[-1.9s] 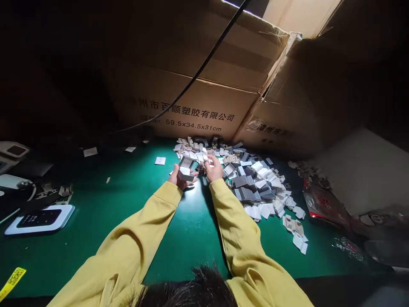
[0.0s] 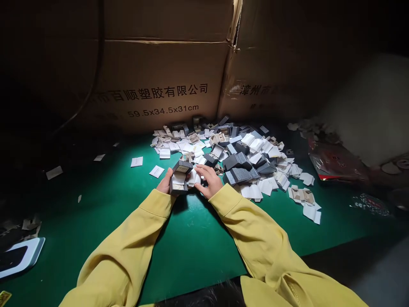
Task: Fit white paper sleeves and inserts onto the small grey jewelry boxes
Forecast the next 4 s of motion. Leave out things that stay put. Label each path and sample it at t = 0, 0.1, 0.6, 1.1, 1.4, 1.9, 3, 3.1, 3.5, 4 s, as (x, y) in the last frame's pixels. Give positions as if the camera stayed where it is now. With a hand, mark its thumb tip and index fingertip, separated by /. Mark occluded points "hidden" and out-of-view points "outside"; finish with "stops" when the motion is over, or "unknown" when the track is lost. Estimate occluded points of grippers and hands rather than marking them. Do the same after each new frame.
small grey hinged jewelry box: (181, 177) (181, 177) (184, 179) (191, 175) (190, 175) (191, 174) (184, 173) (184, 173) (183, 172) (190, 174)
white folded paper insert: (194, 177) (194, 178) (196, 178) (200, 171) (196, 174) (196, 176) (189, 176) (188, 176) (187, 176) (196, 179)
left hand: (172, 168)/(186, 167) (172, 168)/(186, 167) (174, 169)/(187, 168) (187, 176)/(187, 164) (188, 177)/(187, 164) (187, 175)/(187, 166) (177, 171)/(180, 165) (176, 170)/(179, 164) (177, 171)/(179, 163) (185, 175)/(186, 166)
right hand: (196, 183)/(192, 170) (196, 183)/(192, 170) (196, 183)/(194, 172) (198, 174)/(199, 167) (194, 180)/(194, 171) (191, 187)/(194, 171) (187, 190)/(187, 174) (186, 188)/(187, 173) (189, 185)/(187, 176) (188, 181)/(192, 171)

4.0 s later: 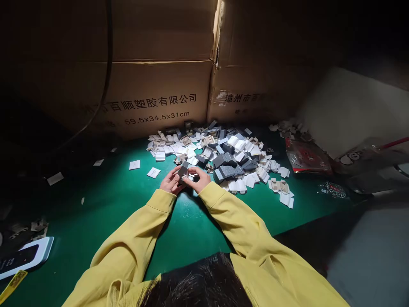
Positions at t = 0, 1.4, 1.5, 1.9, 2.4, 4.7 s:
left hand: (180, 174)/(180, 167) (183, 175)/(185, 169) (182, 175)/(184, 169) (180, 173)/(181, 167) (178, 172)/(178, 167) (189, 181)/(192, 173)
right hand: (183, 179)/(186, 171) (184, 182)/(184, 180) (184, 182)/(183, 179) (182, 181)/(182, 176) (180, 185)/(180, 178) (190, 173)/(190, 173)

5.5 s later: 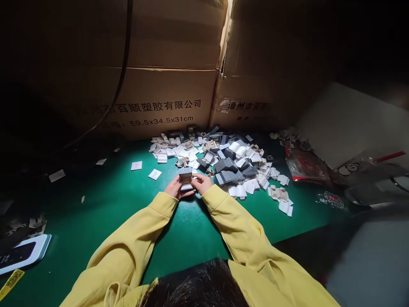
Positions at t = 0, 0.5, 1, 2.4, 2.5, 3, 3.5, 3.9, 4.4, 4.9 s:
small grey hinged jewelry box: (186, 180) (191, 178) (196, 178) (198, 172) (206, 167) (230, 151) (207, 155) stops
small grey hinged jewelry box: hidden hidden hidden hidden hidden hidden hidden hidden (94, 172) (171, 167)
left hand: (187, 176)/(187, 173) (186, 178)/(191, 175) (190, 185)/(191, 173) (195, 182)/(191, 169) (202, 177)/(198, 165) (225, 160)/(225, 150) (211, 164)/(206, 150) (127, 164)/(108, 154) (107, 169)/(92, 170) (173, 169)/(168, 166)
right hand: (188, 180)/(186, 176) (192, 177)/(191, 175) (189, 180)/(196, 183) (202, 177)/(201, 168) (210, 169)/(208, 163) (240, 159)/(245, 150) (240, 158)/(260, 148) (181, 192)/(175, 184) (180, 193)/(176, 187) (193, 172)/(191, 165)

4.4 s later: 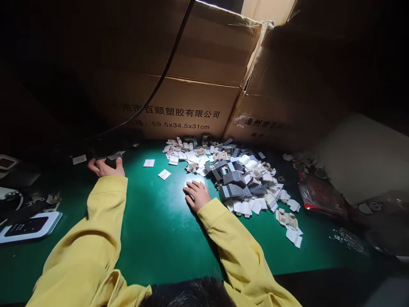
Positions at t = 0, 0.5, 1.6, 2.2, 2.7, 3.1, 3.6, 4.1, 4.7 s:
small grey hinged jewelry box: (112, 161) (182, 170) (185, 175) (192, 184) stops
white paper jewelry box pad: hidden hidden (201, 178) (198, 179) (194, 186) (195, 186) (196, 185) hidden hidden
left hand: (124, 161)/(112, 159) (184, 171)/(179, 168) (183, 175)/(186, 166) (190, 178)/(193, 171) (192, 182)/(196, 174) (192, 181)/(196, 174) (191, 182)/(196, 174) (191, 181)/(196, 174) (193, 184)/(198, 175)
right hand: (186, 197)/(182, 190) (201, 178)/(200, 172) (206, 174)/(209, 176) (202, 180)/(199, 180) (192, 189)/(189, 191) unknown

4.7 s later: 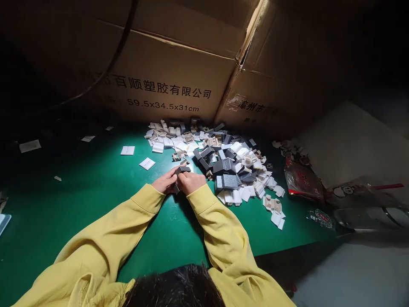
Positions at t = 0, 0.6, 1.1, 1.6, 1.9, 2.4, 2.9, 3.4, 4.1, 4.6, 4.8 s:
small grey hinged jewelry box: (181, 175) (174, 173) (125, 154) (166, 164) (173, 170) (177, 175) (178, 177) (180, 177) (170, 177) (150, 165) (148, 165)
white paper jewelry box pad: hidden (173, 176) (125, 154) (165, 167) (172, 172) (176, 174) (177, 177) (178, 178) (161, 170) (149, 164) (147, 164)
white square paper insert: (147, 163) (147, 163) (146, 165) (177, 167) (184, 175) (186, 170) (181, 172) (185, 172) hidden hidden hidden
left hand: (180, 175)/(185, 165) (170, 169)/(176, 159) (117, 150)/(128, 143) (158, 160)/(169, 156) (167, 165)/(175, 161) (173, 168)/(180, 166) (175, 171)/(180, 167) (175, 171)/(182, 169) (173, 170)/(176, 166) (144, 154)/(151, 151) (142, 154)/(150, 152)
right hand: (176, 177)/(180, 180) (183, 171)/(179, 170) (152, 171)/(149, 166) (173, 181)/(173, 175) (183, 178)/(185, 178) (193, 167)/(189, 164) (183, 171)/(178, 170) (185, 170)/(185, 164) (175, 170)/(173, 163) (165, 143)/(160, 137) (155, 145)/(152, 135)

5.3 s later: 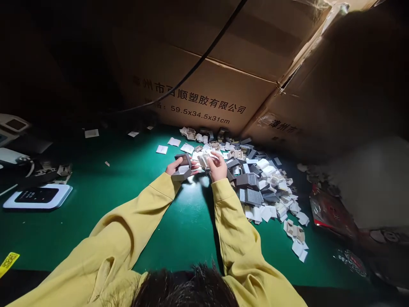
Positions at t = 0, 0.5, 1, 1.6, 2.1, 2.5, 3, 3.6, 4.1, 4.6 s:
small grey hinged jewelry box: (182, 168) (191, 181) (188, 174) (187, 178) (187, 179) (188, 179) (191, 173) (199, 176) stops
white paper jewelry box pad: (183, 170) (190, 183) (187, 177) (185, 181) (186, 183) (187, 182) (192, 177) hidden hidden hidden
white folded paper insert: (204, 160) (210, 176) (216, 173) (204, 177) (203, 176) (204, 176) (212, 170) (209, 172) (206, 176) (205, 177)
left hand: (183, 156)/(191, 157) (198, 172)/(203, 174) (195, 166)/(198, 168) (195, 167)/(200, 171) (195, 170)/(201, 174) (196, 170)/(201, 173) (196, 164)/(196, 161) (203, 172)/(202, 164) (205, 175)/(203, 165) (206, 176)/(205, 165)
right hand: (207, 159)/(208, 156) (211, 174)/(212, 172) (219, 172)/(218, 167) (204, 183)/(206, 173) (202, 184)/(204, 171) (202, 183)/(203, 170) (208, 177)/(211, 169) (205, 177)/(208, 169) (202, 183)/(206, 173) (203, 183)/(202, 180)

